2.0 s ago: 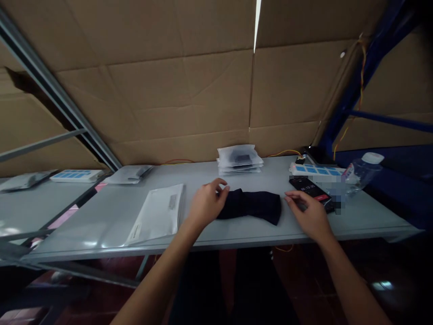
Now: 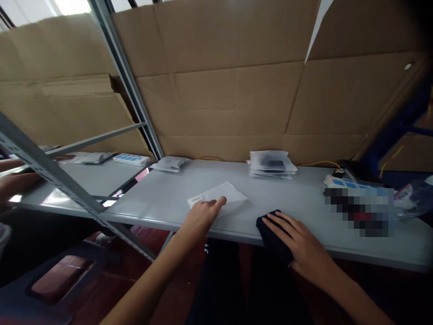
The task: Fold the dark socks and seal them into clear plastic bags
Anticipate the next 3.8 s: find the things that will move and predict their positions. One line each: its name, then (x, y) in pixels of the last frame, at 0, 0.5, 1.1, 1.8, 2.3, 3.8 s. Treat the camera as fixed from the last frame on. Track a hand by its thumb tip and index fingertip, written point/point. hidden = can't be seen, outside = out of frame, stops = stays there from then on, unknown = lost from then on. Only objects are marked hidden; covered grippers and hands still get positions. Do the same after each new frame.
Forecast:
navy socks: (273, 237) (239, 223) (229, 208) (230, 199) (233, 199) (228, 200)
frosted plastic bag: (220, 197) (235, 197) (227, 194) (233, 198) (235, 197) (228, 201)
left hand: (213, 213)/(222, 207) (224, 220)/(242, 206) (223, 221)/(237, 199) (230, 221)/(234, 216) (243, 226)/(243, 224) (231, 239)/(238, 243)
right hand: (284, 245)/(265, 219) (246, 221)/(229, 215) (236, 216)/(225, 207) (251, 205)/(244, 204) (243, 221)/(250, 235) (243, 197)/(255, 206)

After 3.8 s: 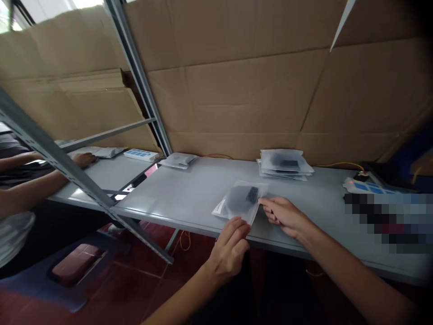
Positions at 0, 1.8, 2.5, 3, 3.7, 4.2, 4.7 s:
frosted plastic bag: (239, 201) (240, 162) stops
frosted plastic bag with logo: (179, 160) hidden (235, 189) (228, 184) (233, 193) (206, 196) (202, 182)
black socks: hidden hidden hidden hidden (248, 180) (323, 212) (320, 215)
right hand: (256, 198)/(268, 208) (239, 177)/(238, 178) (244, 175)/(245, 176) (244, 208)/(245, 199) (238, 182)/(238, 186) (326, 202)/(335, 196) (318, 206)/(333, 205)

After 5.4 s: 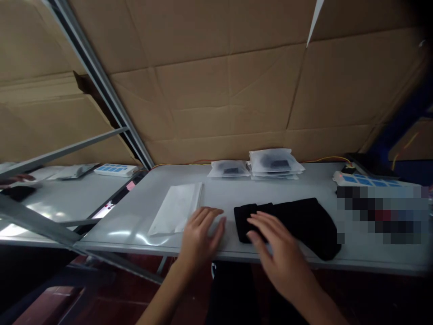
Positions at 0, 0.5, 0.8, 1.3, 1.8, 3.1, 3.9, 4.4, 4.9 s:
black socks: (288, 223) (289, 220) (257, 223) (263, 223) (265, 213) (251, 211) (265, 216) (267, 221) (262, 216)
left hand: (223, 220)/(226, 214) (257, 215)/(263, 196) (192, 225)/(193, 209) (211, 203)/(212, 209) (207, 179)/(211, 178) (195, 220)/(197, 208) (208, 201)/(211, 199) (213, 213)/(200, 208) (205, 195)/(200, 181)
right hand: (249, 235)/(247, 220) (303, 217)/(300, 214) (300, 219)/(297, 217) (306, 206)/(301, 202) (285, 181)/(285, 182) (277, 217)/(278, 210) (316, 203)/(320, 201) (325, 216)/(319, 212) (329, 216)/(324, 214)

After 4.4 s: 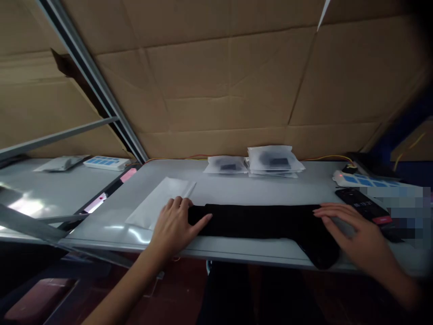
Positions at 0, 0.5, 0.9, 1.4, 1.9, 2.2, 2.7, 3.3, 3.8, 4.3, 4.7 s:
frosted plastic bag with logo: (160, 200) (160, 200) (160, 200) (160, 200) (160, 200) (154, 204) (202, 200) (213, 204) (205, 196) (200, 189) (196, 193)
black socks: (264, 222) (259, 218) (283, 228) (253, 214) (262, 210) (254, 216) (260, 251) (227, 243) (221, 210) (208, 203) (205, 199)
left hand: (208, 212)/(193, 207) (199, 194)/(193, 179) (252, 205)/(245, 190) (231, 186)/(223, 183) (290, 235)/(276, 213) (188, 202)/(183, 196) (196, 212)/(213, 208) (219, 231)/(235, 204) (197, 212)/(220, 184) (193, 210)/(207, 185) (194, 218)/(201, 190)
right hand: (325, 218)/(318, 214) (329, 218)/(323, 215) (329, 219)/(323, 216) (328, 220)/(323, 217) (306, 223)/(302, 212) (240, 230)/(244, 198) (283, 272)/(246, 238) (238, 233)/(219, 227) (229, 204)/(214, 192) (211, 200)/(203, 192) (205, 190)/(197, 187)

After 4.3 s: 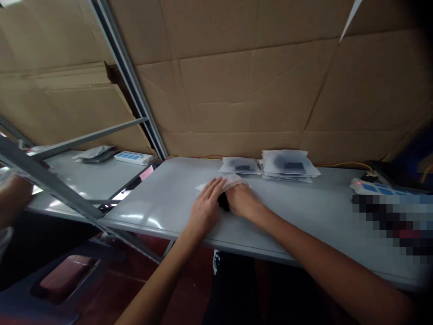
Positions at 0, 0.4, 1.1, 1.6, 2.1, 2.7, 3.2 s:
frosted plastic bag with logo: (223, 183) (219, 187) (224, 191) (225, 191) (220, 189) (219, 193) (221, 196)
black socks: (224, 200) (222, 195) (231, 204) (226, 201) (229, 196) (230, 196) (240, 196)
left hand: (211, 203)/(226, 182) (212, 211)/(220, 186) (214, 218)/(219, 198) (217, 219)/(222, 212) (216, 222)/(222, 210) (216, 216)/(220, 213) (230, 218)/(235, 219)
right hand: (227, 197)/(219, 189) (223, 187)/(214, 184) (231, 209)/(227, 198) (236, 203)/(229, 202) (241, 197)/(232, 193) (241, 196)/(230, 194) (229, 209)/(233, 222)

